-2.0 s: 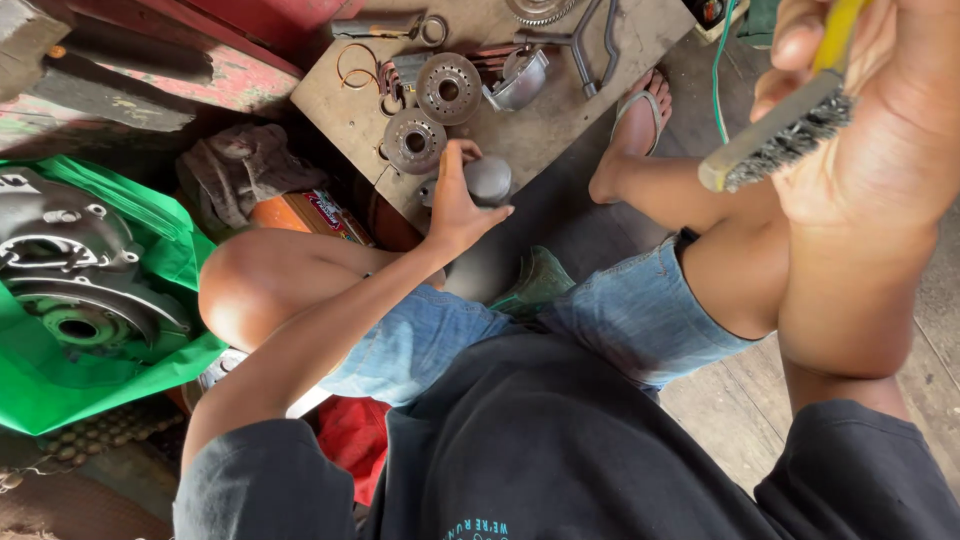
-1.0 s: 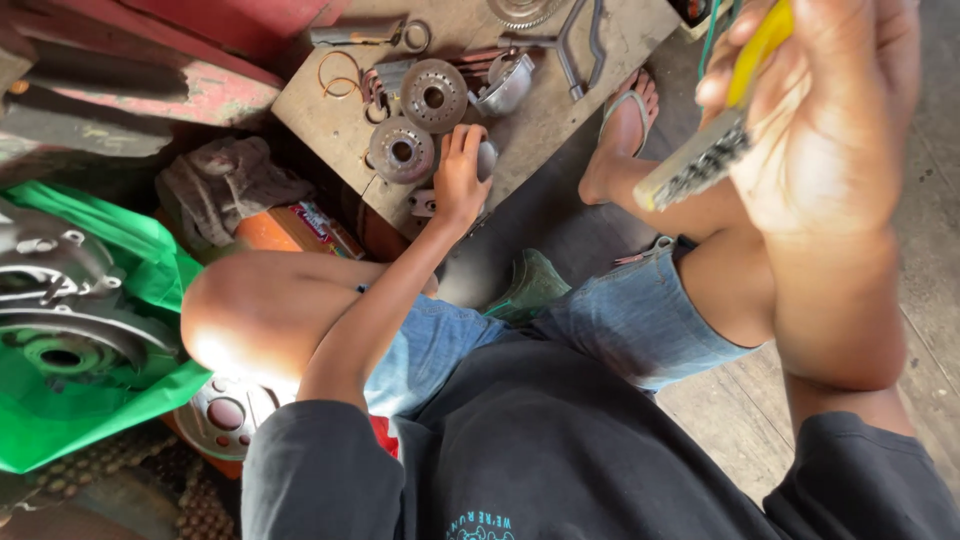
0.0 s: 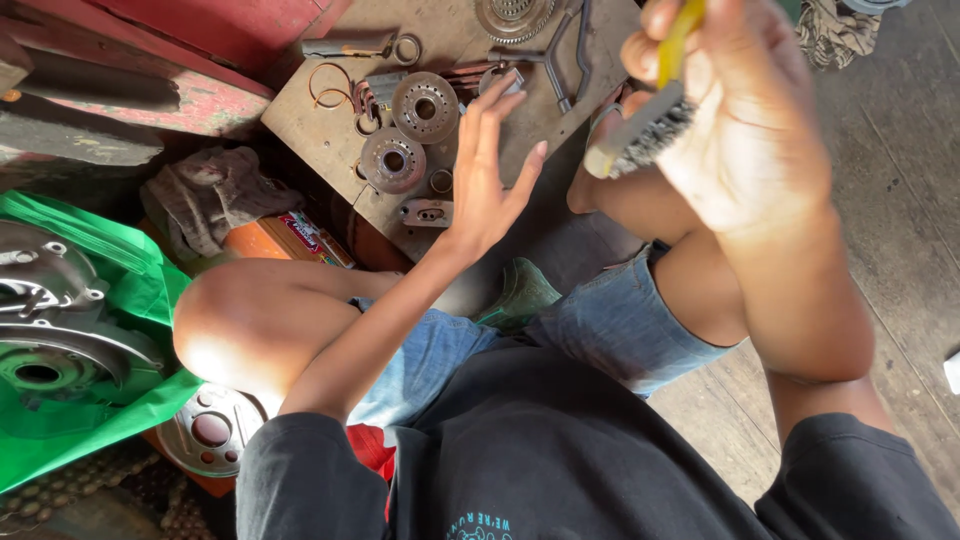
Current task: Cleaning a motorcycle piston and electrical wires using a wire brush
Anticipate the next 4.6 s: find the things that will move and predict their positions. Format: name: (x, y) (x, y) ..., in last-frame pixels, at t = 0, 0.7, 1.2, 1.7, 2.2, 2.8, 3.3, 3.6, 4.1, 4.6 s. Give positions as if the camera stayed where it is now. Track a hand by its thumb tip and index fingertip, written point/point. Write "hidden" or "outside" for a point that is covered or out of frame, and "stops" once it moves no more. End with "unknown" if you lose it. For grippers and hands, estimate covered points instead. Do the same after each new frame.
yellow-handled wire brush: (665, 98) (382, 169) (248, 200) outside (37, 325) (242, 118) (302, 108) (292, 124) (305, 146) (278, 137)
thin copper-colored open ring: (338, 96) (338, 96) (338, 96) (338, 96) (338, 96) (338, 96) (338, 96) (313, 67) (270, 84) (290, 82)
left hand: (542, 143)/(524, 97) (377, 183)/(362, 90) (223, 206)/(272, 149) outside outside (249, 168)/(216, 119) (304, 147)/(287, 106) (291, 164)/(280, 121) (284, 192)/(294, 168) (259, 189)/(286, 171)
right hand: outside/(694, 34) (416, 144)/(421, 159) (343, 171)/(351, 172) (423, 105)/(435, 102) (408, 141)/(409, 136) (348, 83)/(348, 77) (363, 71)/(365, 49) (328, 51)/(333, 32) (309, 50)/(311, 56) (329, 62)/(320, 53)

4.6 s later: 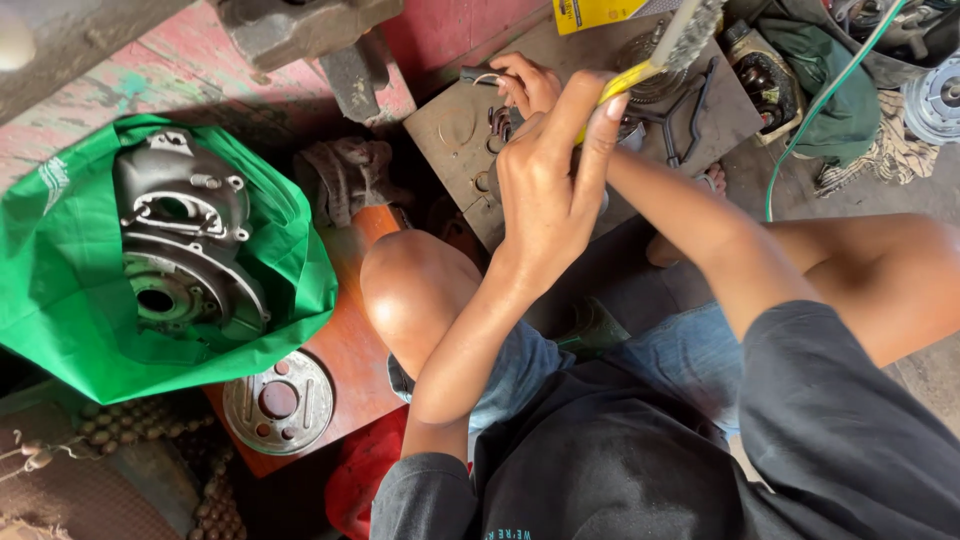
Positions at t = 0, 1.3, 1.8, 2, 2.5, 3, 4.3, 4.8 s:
yellow-handled wire brush: (645, 71) (763, 205) (780, 202) (782, 204) (779, 199) (774, 197) (757, 194) (753, 191)
thin copper-colored open ring: (489, 79) (925, 174) (945, 174) outside (947, 169) (943, 178) (937, 120) (919, 151)
left hand: (609, 109)/(616, 105) (754, 195)/(747, 202) (770, 194)/(762, 201) (773, 197)/(765, 205) (769, 194)/(761, 203) (761, 195)/(753, 202) (755, 190)/(743, 202) (750, 189)/(741, 199)
right hand: (503, 77)/(494, 69) (943, 204)/outside outside outside outside outside outside/(928, 116) (948, 185)/outside

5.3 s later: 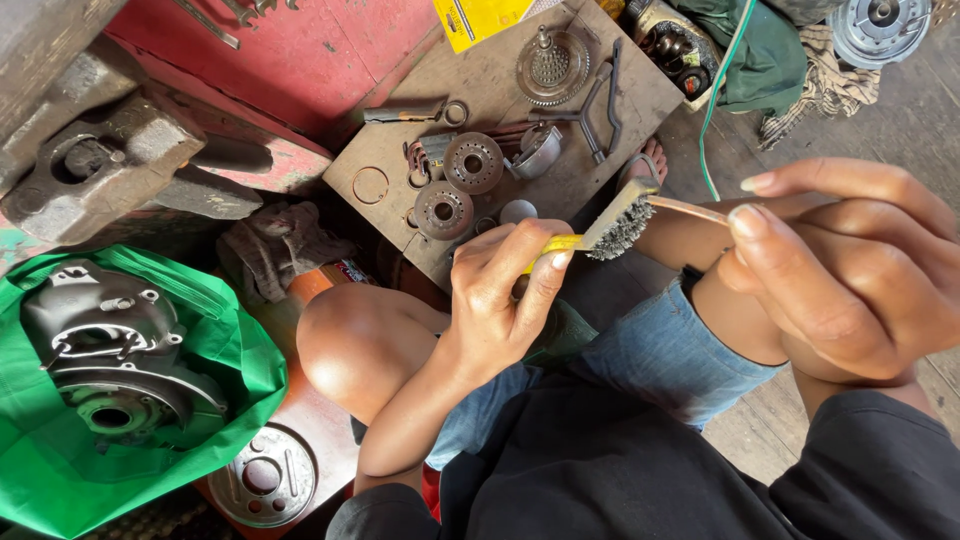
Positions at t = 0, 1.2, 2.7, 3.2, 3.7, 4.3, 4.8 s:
yellow-handled wire brush: (581, 243) (568, 213) (575, 237) (573, 233) (567, 232) (568, 234) (570, 244)
thin copper-colored open ring: (701, 213) (659, 137) (684, 169) (673, 179) (664, 162) (695, 172) (684, 156)
left hand: (563, 250)/(571, 245) (542, 226)/(540, 226) (561, 251)/(564, 258) (554, 249)/(560, 250) stops
right hand: (727, 217)/(749, 222) (702, 126)/(685, 123) (734, 182)/(733, 158) (718, 210)/(724, 179) (719, 175)/(714, 151) (751, 166)/(718, 155) (743, 147)/(727, 136)

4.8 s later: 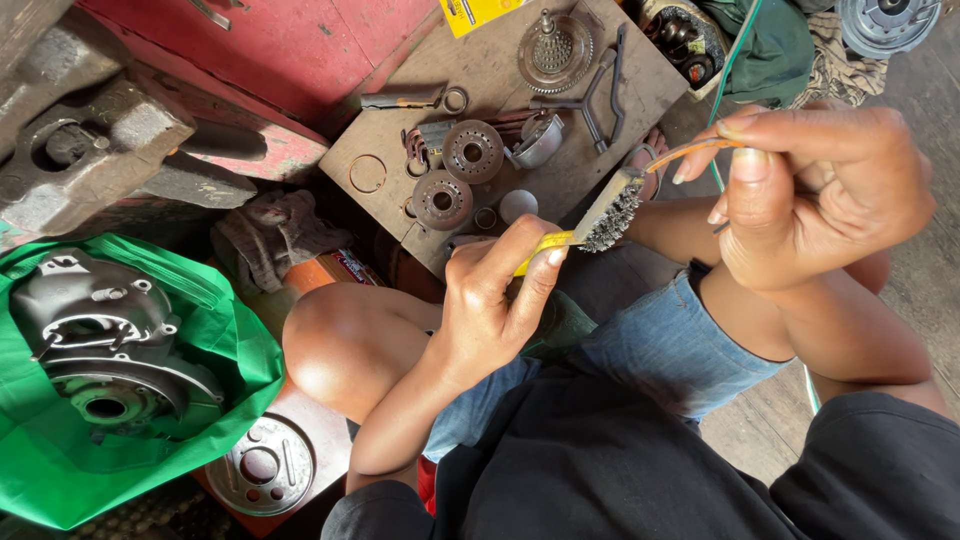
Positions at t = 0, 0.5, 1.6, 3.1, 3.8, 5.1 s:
yellow-handled wire brush: (574, 239) (576, 238) (568, 232) (561, 221) (559, 222) (553, 212)
thin copper-colored open ring: (694, 147) (689, 149) (681, 161) (655, 152) (652, 153) (628, 137)
left hand: (555, 250)/(562, 247) (556, 249)/(563, 246) (557, 255)/(574, 300) (558, 240)/(570, 263) (558, 237)/(566, 258) (539, 232)/(540, 230)
right hand: (758, 139)/(741, 126) (750, 145)/(729, 132) (740, 167)/(723, 147) (703, 166)/(710, 145) (702, 168)/(686, 143) (664, 142)/(660, 140)

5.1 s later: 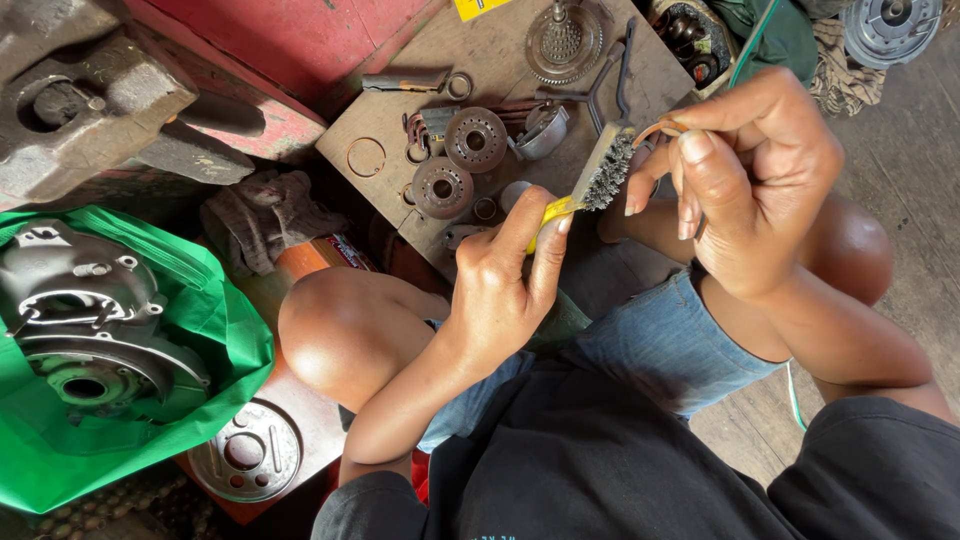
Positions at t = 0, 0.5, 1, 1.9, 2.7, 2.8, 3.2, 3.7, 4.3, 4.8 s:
yellow-handled wire brush: (573, 202) (573, 213) (570, 203) (571, 197) (578, 197) (582, 207) (588, 229) stops
thin copper-colored open ring: (660, 127) (676, 146) (666, 125) (658, 119) (681, 117) (694, 118) (708, 152) (706, 172) (711, 176) (698, 178)
left hand: (558, 222)/(558, 220) (561, 232)/(567, 227) (556, 221)/(550, 216) (549, 213)/(536, 212) (564, 223)/(559, 219) (566, 229)/(568, 224) (581, 248)/(583, 251) (579, 245)/(582, 243) (576, 240)/(579, 238) (574, 239)/(579, 234)
right hand: (699, 133)/(692, 132) (720, 155)/(725, 143) (706, 134)/(704, 124) (698, 123)/(684, 124) (729, 121)/(722, 112) (747, 122)/(742, 111) (763, 149)/(739, 136) (759, 167)/(736, 165) (761, 169)/(720, 179) (753, 179)/(750, 162)

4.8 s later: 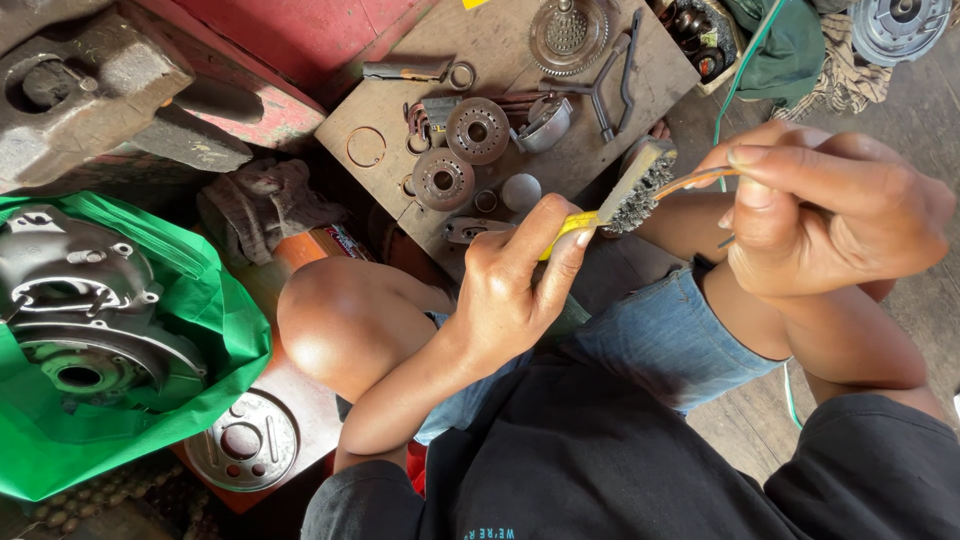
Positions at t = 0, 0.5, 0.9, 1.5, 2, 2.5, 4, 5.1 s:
yellow-handled wire brush: (597, 219) (599, 222) (599, 223) (601, 216) (604, 216) (604, 222) (617, 220) (617, 211)
thin copper-colored open ring: (708, 172) (723, 161) (716, 178) (711, 219) (729, 160) (722, 172) (737, 168) (741, 155)
right hand: (765, 175)/(762, 157) (780, 161)/(773, 151) (773, 200)/(776, 166) (771, 227)/(768, 204) (800, 166)/(794, 150) (786, 188)/(788, 160) (800, 173)/(796, 150) (804, 163)/(804, 143)

